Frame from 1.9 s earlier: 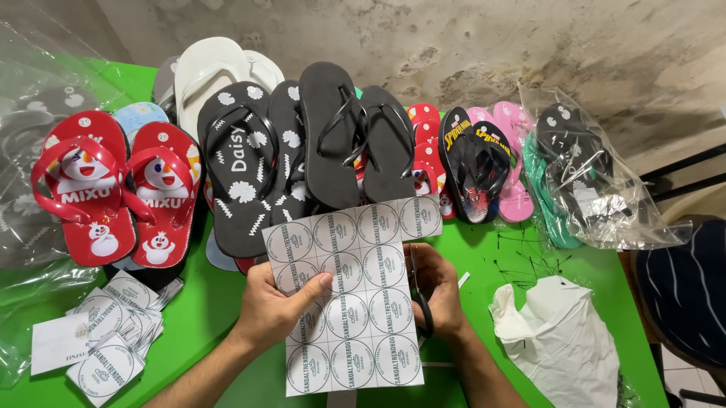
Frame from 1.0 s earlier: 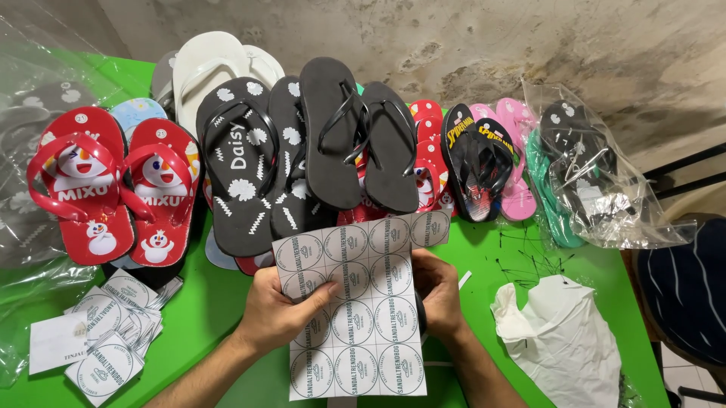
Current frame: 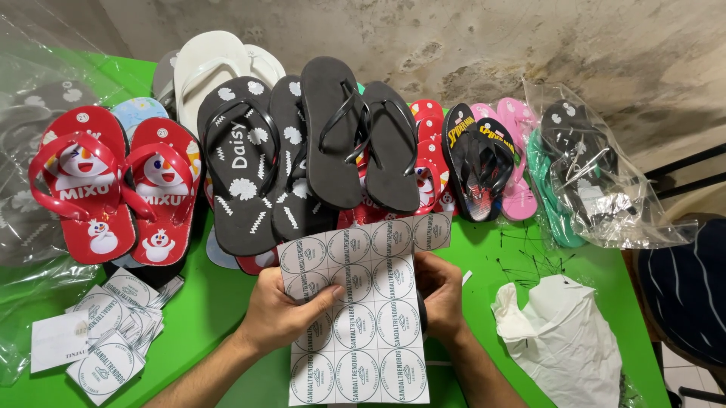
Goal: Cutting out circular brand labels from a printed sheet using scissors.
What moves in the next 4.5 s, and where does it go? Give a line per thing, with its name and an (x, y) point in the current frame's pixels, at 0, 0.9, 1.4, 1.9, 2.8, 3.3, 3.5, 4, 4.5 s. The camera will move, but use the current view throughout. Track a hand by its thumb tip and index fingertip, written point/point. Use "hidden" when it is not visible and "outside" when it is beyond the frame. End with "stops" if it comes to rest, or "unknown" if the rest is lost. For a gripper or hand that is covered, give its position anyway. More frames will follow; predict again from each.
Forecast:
right hand: (382, 300)/(391, 264) (391, 293)/(405, 263) (395, 290)/(410, 266) (395, 293)/(411, 266) (401, 296)/(412, 258) stops

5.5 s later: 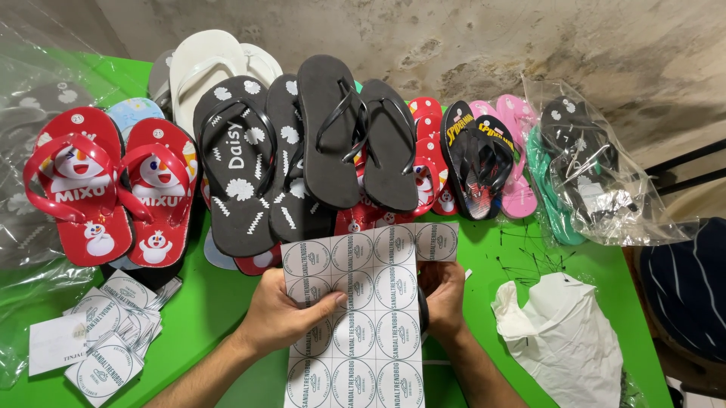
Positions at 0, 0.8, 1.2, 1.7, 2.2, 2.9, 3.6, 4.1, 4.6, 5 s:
right hand: (399, 292)/(410, 260) (398, 291)/(410, 258) (395, 292)/(411, 258) (405, 292)/(421, 250) (402, 292)/(417, 250) (398, 293)/(413, 252) (400, 294)/(428, 251) (389, 290)/(412, 231) stops

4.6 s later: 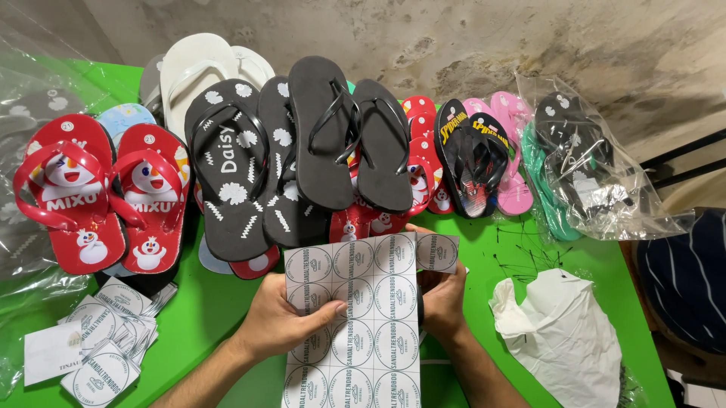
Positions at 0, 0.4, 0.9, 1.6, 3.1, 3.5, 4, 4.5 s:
printed label sheet: (352, 325) (352, 325) (352, 323) (351, 322) (342, 323) (343, 323) (356, 263) (357, 211)
black-handled scissors: (420, 304) (420, 304) (419, 302) (419, 299) (433, 322) (431, 271) (463, 265) (442, 261)
single square brand label: (437, 253) (437, 253) (435, 251) (427, 252) hidden hidden (372, 335) (372, 335)
left hand: (343, 305)/(342, 297) (343, 305)/(342, 298) (342, 304)/(340, 299) (343, 300)/(339, 301) (315, 312)/(333, 295) (303, 302)/(319, 301) (238, 274)/(342, 270) (323, 290)/(331, 275)
right hand: (386, 291)/(408, 231) (385, 291)/(408, 231) (386, 291)/(409, 231) (401, 279)/(405, 230) (408, 347)/(381, 312) (425, 276)/(410, 213) (443, 253)/(489, 210) (417, 246)/(446, 211)

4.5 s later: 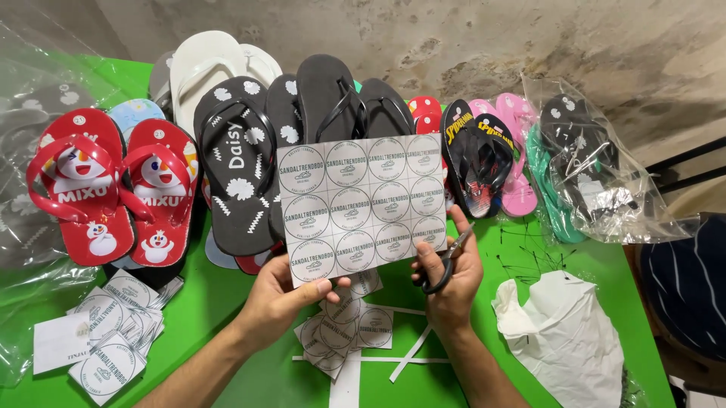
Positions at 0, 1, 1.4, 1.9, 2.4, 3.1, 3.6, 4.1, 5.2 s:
printed label sheet: (363, 209) (334, 184) (352, 202) (369, 213) (367, 217) (370, 220) stops
black-handled scissors: (446, 260) (391, 307) (370, 312) (368, 319) stops
left hand: (328, 286)/(336, 271) (316, 267)/(333, 285) (331, 282)/(339, 300) (344, 291)/(337, 324) (346, 298)/(315, 332) (347, 300)/(319, 331) (347, 300)/(322, 331) (348, 300)/(324, 332) (345, 293)/(334, 327)
right hand: (421, 244)/(451, 210) (363, 320)/(366, 253) (350, 345)/(352, 293) (347, 346)/(355, 319) (347, 351)/(352, 323) (350, 350)/(346, 313) (348, 349)/(345, 313) (344, 345)/(363, 330) (345, 347)/(347, 322)

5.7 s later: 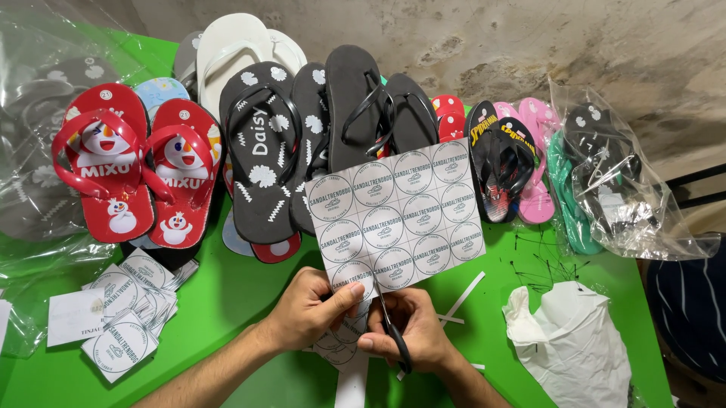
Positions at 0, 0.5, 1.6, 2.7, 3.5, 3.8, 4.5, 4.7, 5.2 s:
printed label sheet: (395, 219) (396, 218) (398, 223) (401, 228) (400, 229) stops
left hand: (361, 287)/(347, 323) (362, 287)/(348, 323) (364, 292)/(343, 324) (365, 295)/(342, 324) (366, 297)/(340, 325) (365, 299)/(346, 324) (364, 295)/(335, 326) stops
right hand: (359, 342)/(362, 316) (357, 341)/(362, 316) (356, 341)/(379, 334) (359, 341)/(369, 320) (358, 340)/(367, 317) (357, 341)/(356, 296) (360, 340)/(380, 334) (360, 340)/(380, 332) (357, 339)/(389, 339)

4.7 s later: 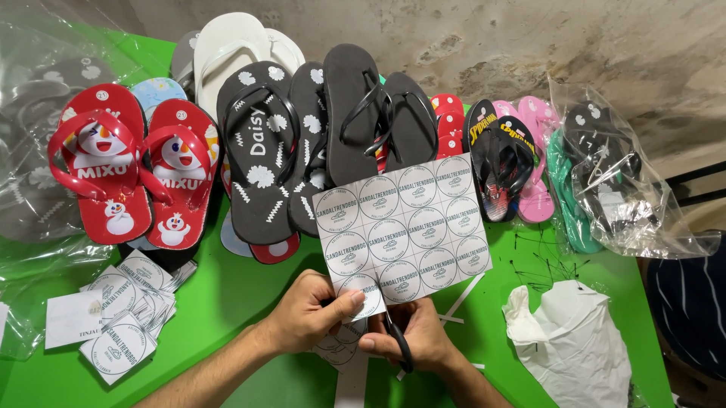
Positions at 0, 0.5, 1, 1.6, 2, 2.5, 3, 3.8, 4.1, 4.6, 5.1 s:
printed label sheet: (402, 232) (403, 233) (403, 234) (403, 236) (403, 236) (402, 237) (406, 237) (361, 215) (355, 210) (376, 221) (377, 220)
black-handled scissors: (390, 325) (389, 325) (388, 325) (390, 327) (390, 327) (390, 326) (389, 326) (394, 338) (403, 321) (423, 295) (422, 285)
left hand: (363, 296)/(335, 330) (362, 296)/(332, 328) (358, 287)/(337, 325) (361, 291)/(334, 330) (361, 291)/(336, 329) (362, 291)/(336, 329) (361, 294)/(341, 322) (342, 274)/(330, 311) (344, 274)/(351, 302) (363, 307)/(357, 310) (335, 273)/(329, 233)
right hand: (359, 341)/(380, 332) (356, 340)/(388, 339) (355, 341)/(388, 344) (357, 341)/(371, 323) (357, 340)/(387, 337) (357, 341)/(395, 348) (357, 340)/(387, 345) (365, 364)/(384, 353) (366, 325)/(378, 323) (394, 285)/(409, 266) (393, 286)/(409, 246)

